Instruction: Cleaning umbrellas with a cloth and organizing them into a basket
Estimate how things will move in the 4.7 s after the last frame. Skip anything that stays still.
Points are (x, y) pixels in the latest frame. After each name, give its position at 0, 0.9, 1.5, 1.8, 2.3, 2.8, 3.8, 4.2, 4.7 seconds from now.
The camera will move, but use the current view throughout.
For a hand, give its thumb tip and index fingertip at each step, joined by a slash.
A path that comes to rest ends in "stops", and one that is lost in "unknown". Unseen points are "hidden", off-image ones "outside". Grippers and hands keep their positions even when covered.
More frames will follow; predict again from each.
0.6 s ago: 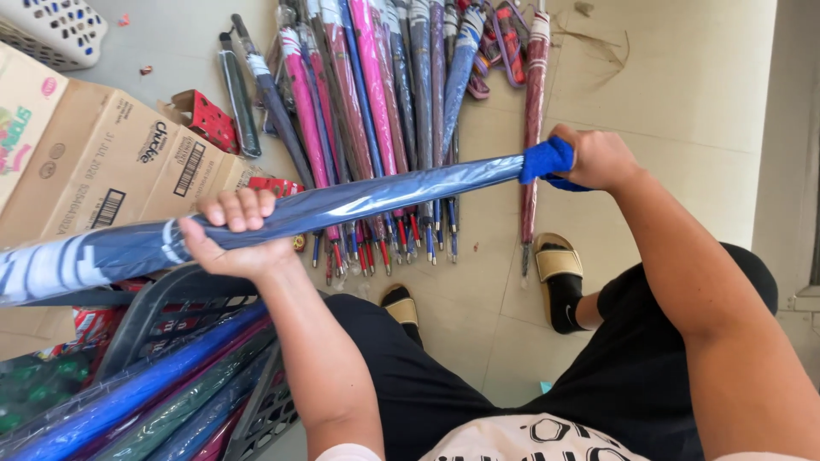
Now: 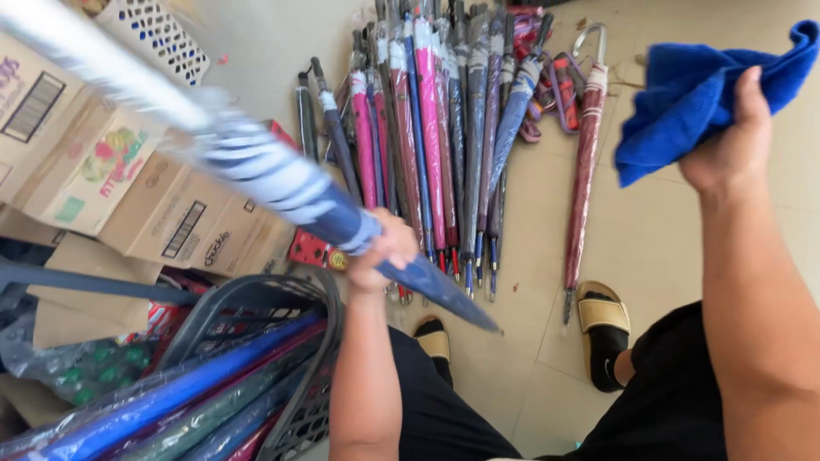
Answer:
navy umbrella with white stripes and silver hook handle: (372, 241) (576, 275) (532, 294) (515, 293) (524, 305) (546, 326) (528, 326) (528, 329) (515, 315)
blue cloth: (698, 96) (676, 113) (596, 141) (594, 149) (555, 134) (618, 102) (630, 83) (561, 143) (596, 159)
left hand: (391, 247)/(387, 240) (601, 287)/(577, 289) (510, 179)/(530, 169) (535, 170)/(548, 163) (553, 194)/(564, 184) (595, 216)/(608, 223) (577, 208)/(587, 215) (585, 211)/(590, 220) (554, 198)/(559, 196)
right hand: (761, 73)/(706, 62) (646, 99)/(656, 88) (547, 156)/(566, 144) (575, 124)/(586, 128) (526, 165)/(543, 155) (654, 61)/(641, 56) (569, 106)/(620, 84) (549, 98)/(566, 96) (613, 104)/(579, 114)

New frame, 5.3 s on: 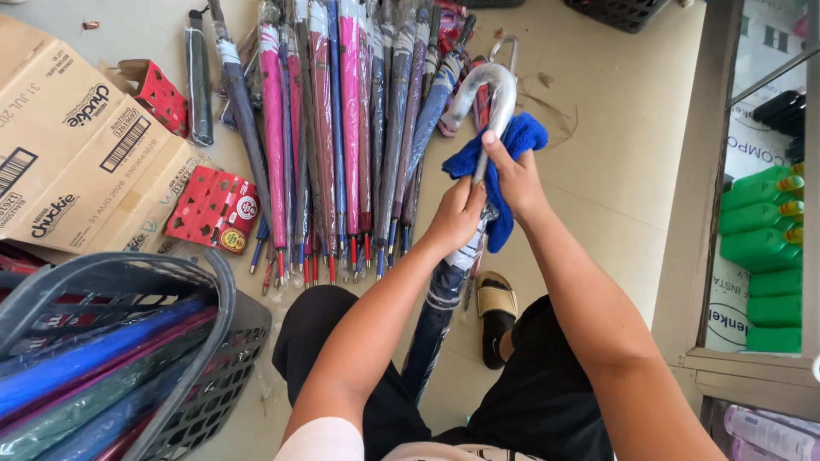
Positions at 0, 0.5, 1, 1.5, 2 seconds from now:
navy umbrella with white stripes and silver hook handle: (442, 302) (432, 306) (465, 270) (480, 255) (471, 254)
blue cloth: (502, 160) (497, 183) (559, 131) (584, 121) (571, 111)
left hand: (477, 188)/(484, 189) (464, 185)/(467, 182) (451, 314)/(453, 274) (458, 330)/(458, 309) (463, 306)/(460, 296)
right hand: (482, 144)/(484, 134) (460, 140)/(479, 158) (547, 88)/(555, 104) (579, 71)/(593, 88) (559, 67)/(572, 90)

